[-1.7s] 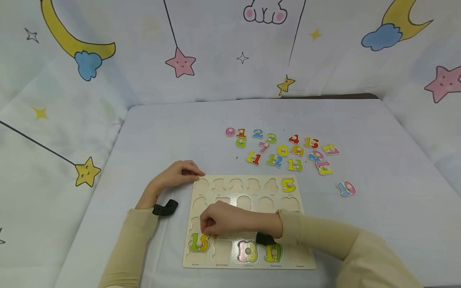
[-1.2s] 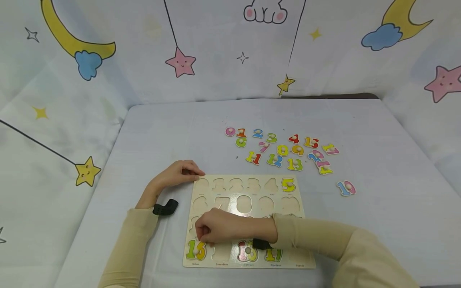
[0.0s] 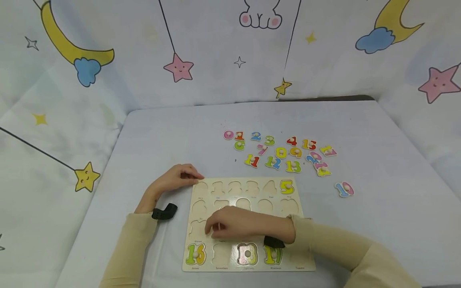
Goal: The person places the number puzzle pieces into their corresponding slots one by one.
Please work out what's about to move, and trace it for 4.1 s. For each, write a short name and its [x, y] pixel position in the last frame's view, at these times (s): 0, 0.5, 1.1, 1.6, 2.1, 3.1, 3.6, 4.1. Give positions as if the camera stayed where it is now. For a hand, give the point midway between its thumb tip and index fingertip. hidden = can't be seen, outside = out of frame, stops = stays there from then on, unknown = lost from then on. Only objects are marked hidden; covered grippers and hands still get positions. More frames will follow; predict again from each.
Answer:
right hand: [211, 236] [285, 177] [342, 184] [342, 187] [343, 191] [345, 187] [347, 195] [344, 188]

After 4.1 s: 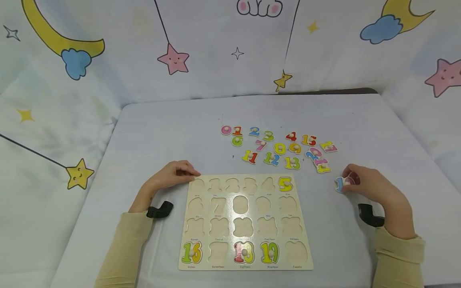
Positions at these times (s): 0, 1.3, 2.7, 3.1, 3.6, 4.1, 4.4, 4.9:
blue and pink number 10 piece: [344, 184] [289, 203] stops
right hand: [345, 186] [296, 200] [290, 201] [290, 201] [297, 187] [329, 164] [326, 168] [325, 168]

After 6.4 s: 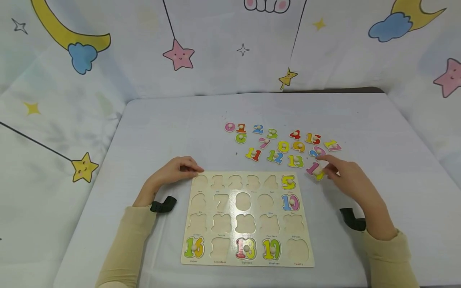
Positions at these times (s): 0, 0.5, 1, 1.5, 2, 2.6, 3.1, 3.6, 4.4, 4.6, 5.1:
pink and yellow number 14 piece: [316, 170] [283, 189] [269, 216] [269, 221] [269, 223] stops
green and yellow number 13 piece: [295, 161] [295, 161] [295, 161] [295, 161] [295, 161] [295, 161] [295, 161] [295, 161] [298, 162] [298, 162] [292, 170]
right hand: [321, 168] [288, 184] [270, 211] [271, 217] [272, 218] [271, 219] [288, 183] [299, 163] [302, 164] [304, 164] [299, 168]

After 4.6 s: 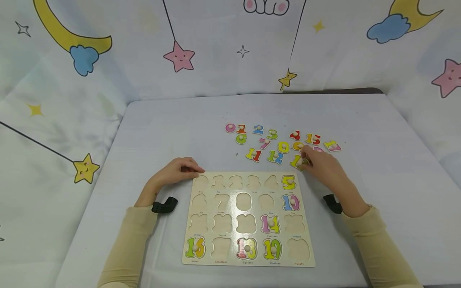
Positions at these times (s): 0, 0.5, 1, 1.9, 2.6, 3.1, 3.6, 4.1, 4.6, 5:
green and yellow number 13 piece: [298, 162] [292, 170] [272, 183] [248, 213] [246, 223] stops
right hand: [304, 164] [299, 168] [280, 181] [254, 209] [250, 220] [249, 221] [249, 226] [261, 194] [277, 155] [278, 162]

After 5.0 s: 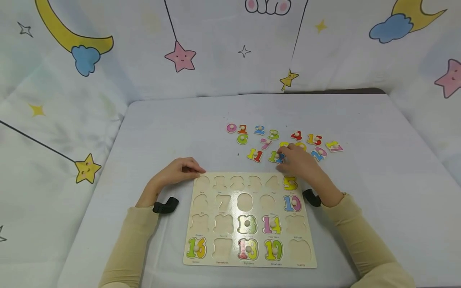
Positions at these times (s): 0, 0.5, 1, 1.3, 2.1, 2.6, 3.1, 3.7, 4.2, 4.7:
green and blue number 12 piece: [277, 158] [276, 160] [275, 164] [267, 169] [230, 212] [224, 222] stops
right hand: [280, 162] [280, 162] [279, 161] [272, 167] [236, 207] [229, 219] [228, 222] [227, 222] [226, 222] [258, 172]

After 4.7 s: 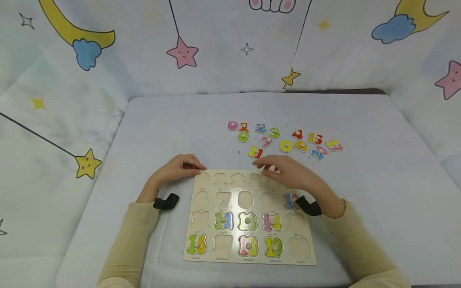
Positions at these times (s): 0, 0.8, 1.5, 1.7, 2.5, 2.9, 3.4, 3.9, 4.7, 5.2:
blue and pink number 20 piece: [319, 153] [319, 152] [319, 150] [321, 151] [320, 157] [304, 176] [294, 216] [299, 238] [300, 247] [299, 247]
right hand: [260, 170] [322, 149] [321, 151] [322, 150] [324, 156] [310, 176] [300, 213] [303, 234] [303, 241] [300, 241]

